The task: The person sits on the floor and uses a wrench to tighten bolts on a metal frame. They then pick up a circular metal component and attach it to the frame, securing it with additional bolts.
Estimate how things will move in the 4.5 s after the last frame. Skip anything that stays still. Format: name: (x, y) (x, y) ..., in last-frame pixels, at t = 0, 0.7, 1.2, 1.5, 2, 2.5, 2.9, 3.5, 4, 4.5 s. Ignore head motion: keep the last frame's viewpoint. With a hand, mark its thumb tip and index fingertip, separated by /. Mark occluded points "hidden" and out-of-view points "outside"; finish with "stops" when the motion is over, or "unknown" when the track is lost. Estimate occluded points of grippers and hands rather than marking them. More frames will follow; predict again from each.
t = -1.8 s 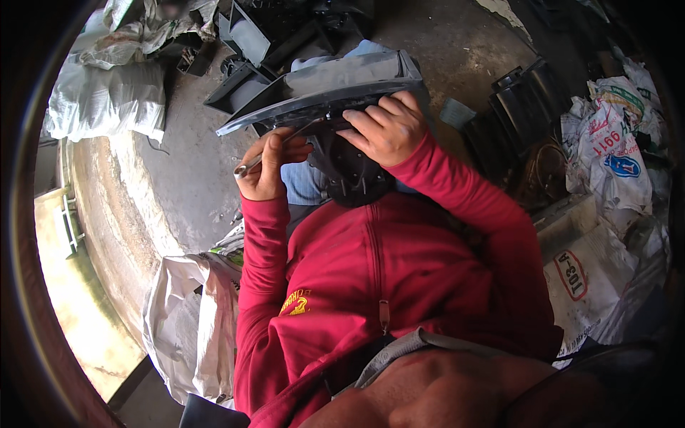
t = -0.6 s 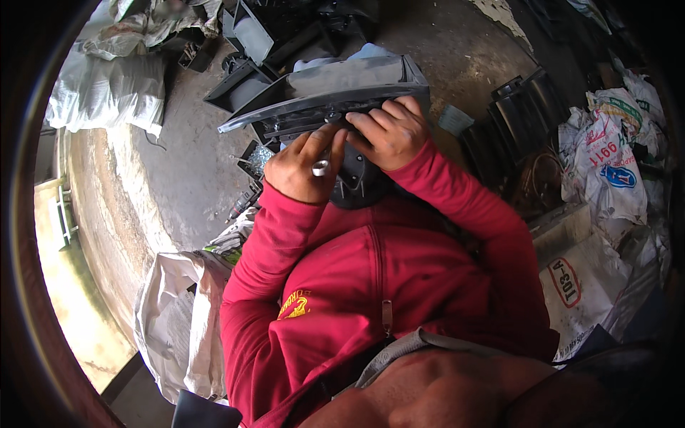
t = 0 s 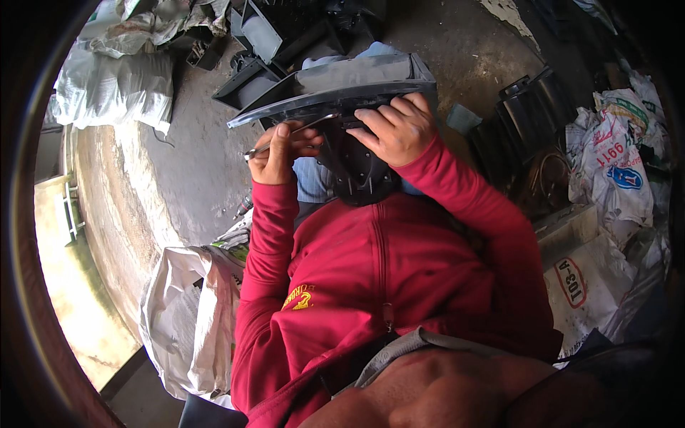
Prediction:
silver combination wrench: (284, 138) (313, 149) (287, 143) (276, 147) (298, 138) (283, 145) (323, 142) (277, 148) (332, 137) (291, 145)
left hand: (283, 127)/(299, 122) (334, 134)/(330, 124) (288, 127)/(305, 126) (282, 132)/(297, 127) (320, 120)/(323, 125) (287, 133)/(299, 126) (333, 124)/(331, 121) (277, 129)/(296, 124) (341, 121)/(333, 118) (295, 129)/(311, 128)

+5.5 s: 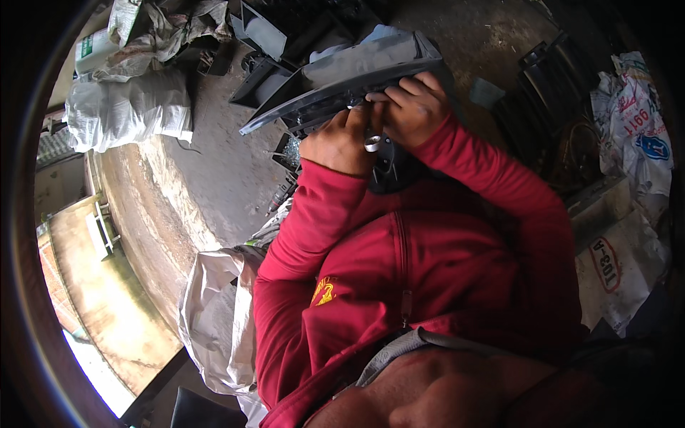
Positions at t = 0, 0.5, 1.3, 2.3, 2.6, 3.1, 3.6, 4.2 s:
black metal frame assembly with round base: (351, 96) (355, 103) (355, 101) (358, 96) (357, 103) (357, 104) (336, 115) (334, 41)
silver combination wrench: (370, 131) (325, 153) (311, 136) (364, 133) (326, 152) (309, 152) (234, 178) (252, 77)
left hand: (375, 112)/(366, 113) (344, 125)/(344, 119) (313, 122)/(333, 117) (368, 111)/(357, 119) (343, 122)/(345, 120) (324, 125)/(339, 120) (218, 168)/(238, 151) (272, 73)/(260, 56)
right hand: (372, 109)/(380, 103) (372, 120)/(380, 105) (372, 118)/(382, 103) (374, 119)/(385, 107) (369, 121)/(376, 106) (368, 121)/(376, 106) (296, 132)/(293, 103) outside

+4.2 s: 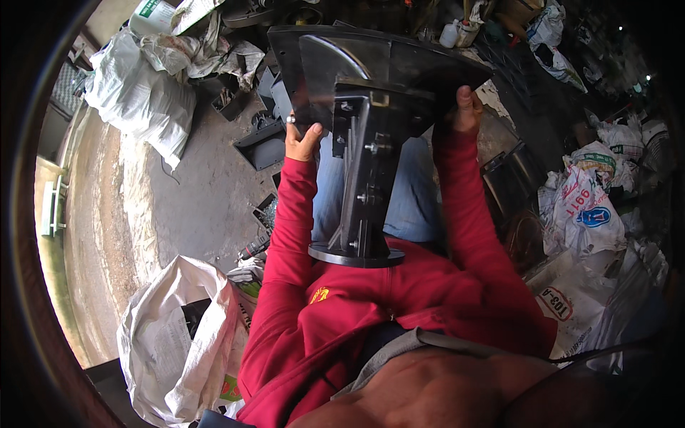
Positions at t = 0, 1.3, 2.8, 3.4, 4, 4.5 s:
black metal frame assembly with round base: (372, 118) (378, 160) (373, 161) (379, 170) (375, 161) (375, 161)
silver combination wrench: (293, 122) (353, 186) (357, 191) (350, 205) (345, 217) (367, 227)
left hand: (312, 125)/(304, 110) (367, 180)/(365, 161) (364, 184)/(363, 164) (372, 195)/(370, 177) (397, 219)/(402, 203) (372, 194)/(369, 186)
right hand: (458, 86)/(445, 78) (380, 181)/(378, 160) (376, 183)/(371, 166) (415, 170)/(400, 166) (419, 176)/(385, 184) (393, 198)/(387, 178)

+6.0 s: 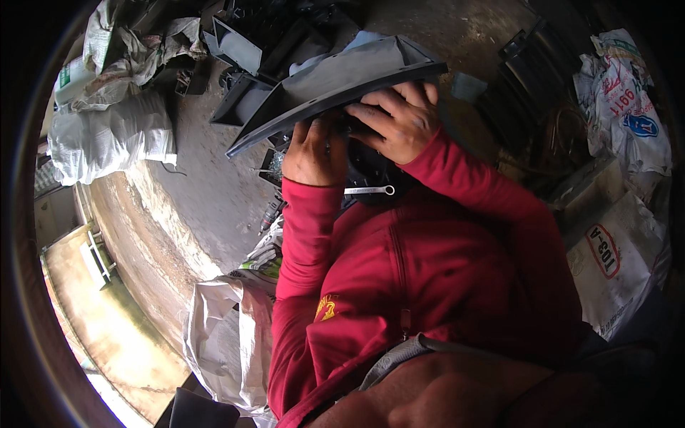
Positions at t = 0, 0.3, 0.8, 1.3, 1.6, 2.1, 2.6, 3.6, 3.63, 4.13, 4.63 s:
left hand: (332, 128)/(334, 110) (336, 130)/(337, 113) (337, 131)/(321, 106) (336, 136)/(335, 113) (333, 137)/(337, 112) (334, 139)/(337, 114) (335, 139)/(334, 114) (341, 140)/(333, 118) (342, 141)/(333, 119) (340, 138)/(335, 113) (341, 141)/(335, 113)

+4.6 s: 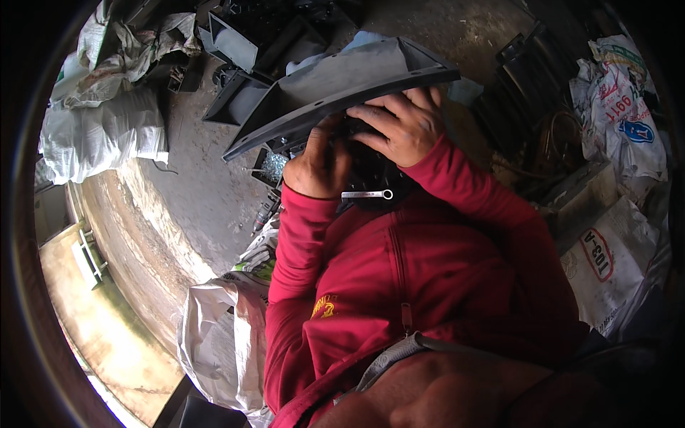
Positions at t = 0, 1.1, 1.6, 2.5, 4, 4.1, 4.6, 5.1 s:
silver combination wrench: (362, 194) (362, 194) (362, 194) (362, 194) (349, 160) (367, 154) (270, 178) (311, 155)
left hand: (340, 143)/(335, 115) (329, 141)/(330, 114) (334, 141)/(336, 118) (327, 142)/(327, 120) (351, 147)/(362, 126) (355, 144)/(368, 122) (293, 156)/(294, 139) (322, 138)/(319, 129)

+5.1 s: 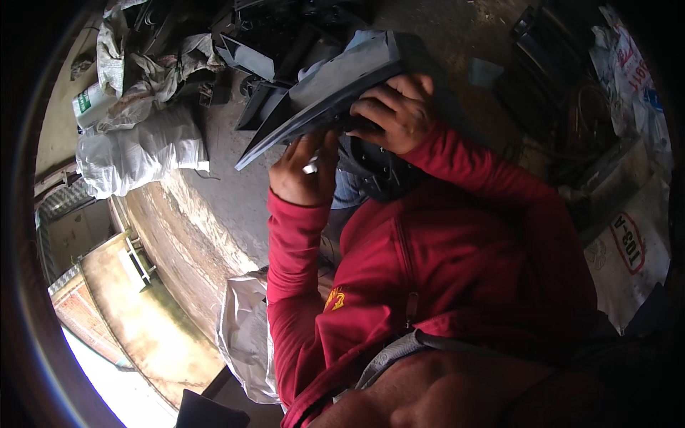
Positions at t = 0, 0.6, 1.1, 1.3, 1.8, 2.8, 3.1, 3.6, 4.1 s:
silver combination wrench: (317, 156) (320, 172) (323, 167) (283, 165) (332, 170) (375, 128) (273, 184) (360, 127) (308, 166)
left hand: (322, 140)/(320, 133) (333, 147)/(332, 127) (338, 144)/(334, 124) (271, 163)/(294, 145) (336, 143)/(339, 129) (363, 124)/(352, 120) (284, 162)/(299, 146) (357, 122)/(342, 113) (325, 141)/(323, 132)
right hand: (354, 132)/(355, 110) (355, 132)/(356, 113) (360, 130)/(357, 115) (360, 131)/(356, 112) (355, 128)/(361, 106) (360, 120)/(365, 103) stops

